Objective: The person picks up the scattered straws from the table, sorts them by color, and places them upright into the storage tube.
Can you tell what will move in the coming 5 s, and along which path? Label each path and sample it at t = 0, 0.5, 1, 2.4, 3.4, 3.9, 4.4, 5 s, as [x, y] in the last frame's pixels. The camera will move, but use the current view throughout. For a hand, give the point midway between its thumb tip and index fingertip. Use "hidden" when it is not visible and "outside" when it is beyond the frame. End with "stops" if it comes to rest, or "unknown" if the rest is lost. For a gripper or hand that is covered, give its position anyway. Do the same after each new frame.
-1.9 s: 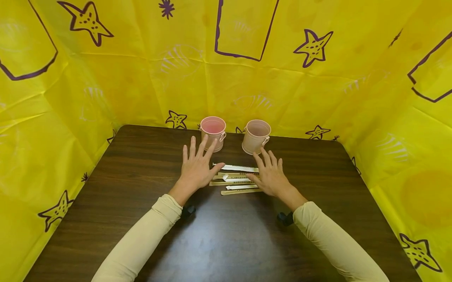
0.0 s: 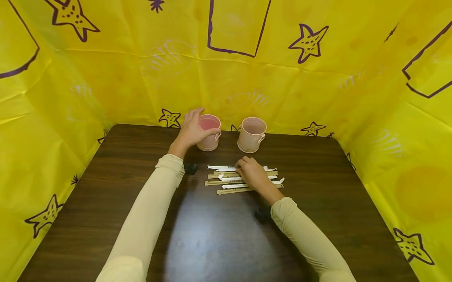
white paper-wrapped straw: [237, 168] [237, 169] [237, 169] [249, 115] [225, 110] [221, 117] [219, 126] [219, 126]
right hand: [233, 169] [233, 171] [233, 170] [244, 116] [220, 110] [216, 117] [220, 125] [228, 155]

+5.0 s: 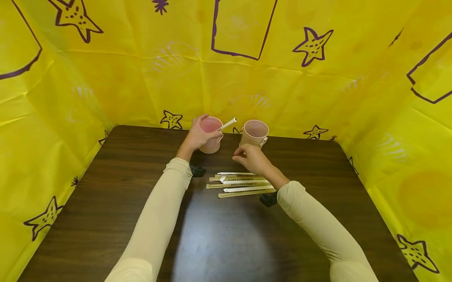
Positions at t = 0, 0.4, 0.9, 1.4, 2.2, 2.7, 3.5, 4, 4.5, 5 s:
white paper-wrapped straw: [246, 174] [246, 174] [245, 175] [247, 166] [251, 131] [252, 120] [233, 120] [225, 124] stops
right hand: [231, 158] [235, 172] [237, 176] [239, 166] [249, 128] [252, 118] [231, 119] [223, 122] [225, 129] [229, 150]

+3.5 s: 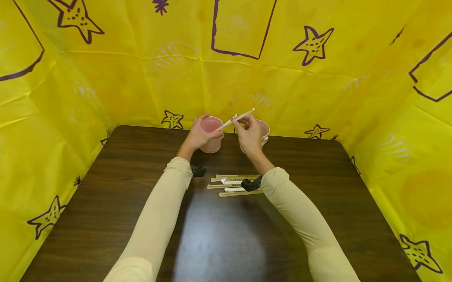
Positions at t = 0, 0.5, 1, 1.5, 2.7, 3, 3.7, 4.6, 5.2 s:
white paper-wrapped straw: [234, 120] [225, 124] stops
white wrapped straw with bent tip: [239, 183] [239, 183] [239, 183] [239, 183] [251, 183] [251, 184] [250, 184] [253, 163] [261, 135]
right hand: [232, 118] [223, 122] [226, 129] [230, 150] [241, 183] [240, 184] [241, 185] [246, 162] [257, 133]

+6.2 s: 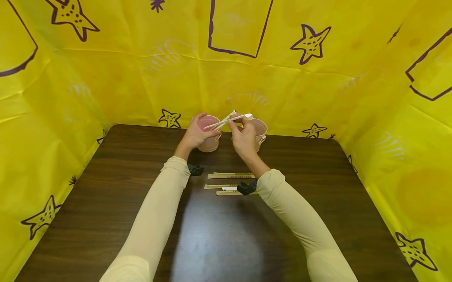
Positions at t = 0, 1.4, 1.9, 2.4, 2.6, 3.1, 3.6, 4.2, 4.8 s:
white wrapped straw with bent tip: [228, 121] [218, 128] stops
white paper-wrapped straw: [234, 189] [234, 189] [234, 189] [252, 189] [251, 189] [251, 190] [252, 186] [256, 163] [254, 137]
right hand: [226, 118] [223, 140] [231, 169] [240, 190] [240, 191] [239, 193] [240, 186] [245, 155] [258, 136]

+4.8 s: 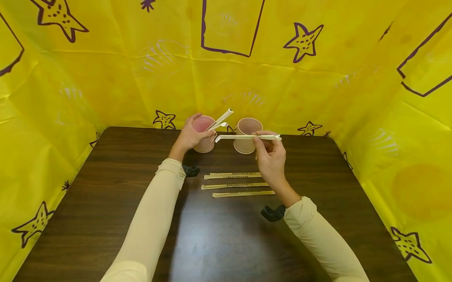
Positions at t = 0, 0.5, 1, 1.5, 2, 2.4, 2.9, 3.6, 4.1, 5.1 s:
white paper-wrapped straw: [249, 137] [237, 127] [223, 123] [220, 123] [218, 125] [214, 126] stops
brown paper-wrapped straw: [242, 174] [242, 174] [242, 174] [242, 174] [242, 174] [242, 174] [242, 174] [242, 174] [242, 174] [251, 176]
left hand: [205, 122] [204, 122] [204, 122] [204, 122] [204, 122] [204, 123] [204, 123] [241, 111] [265, 124] [253, 125]
right hand: [253, 136] [242, 125] [225, 119] [220, 117] [220, 117] [230, 128] [243, 175] [240, 180] [239, 180] [245, 178]

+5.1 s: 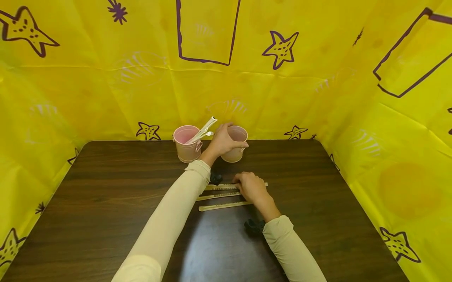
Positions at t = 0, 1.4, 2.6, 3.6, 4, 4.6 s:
brown paper-wrapped straw: [237, 185] [263, 188] [270, 122] [246, 138] stops
brown paper-wrapped straw: [230, 188] [258, 191] [252, 198] stops
right hand: [232, 186] [260, 188] [259, 121] [248, 134] [250, 151] [223, 189]

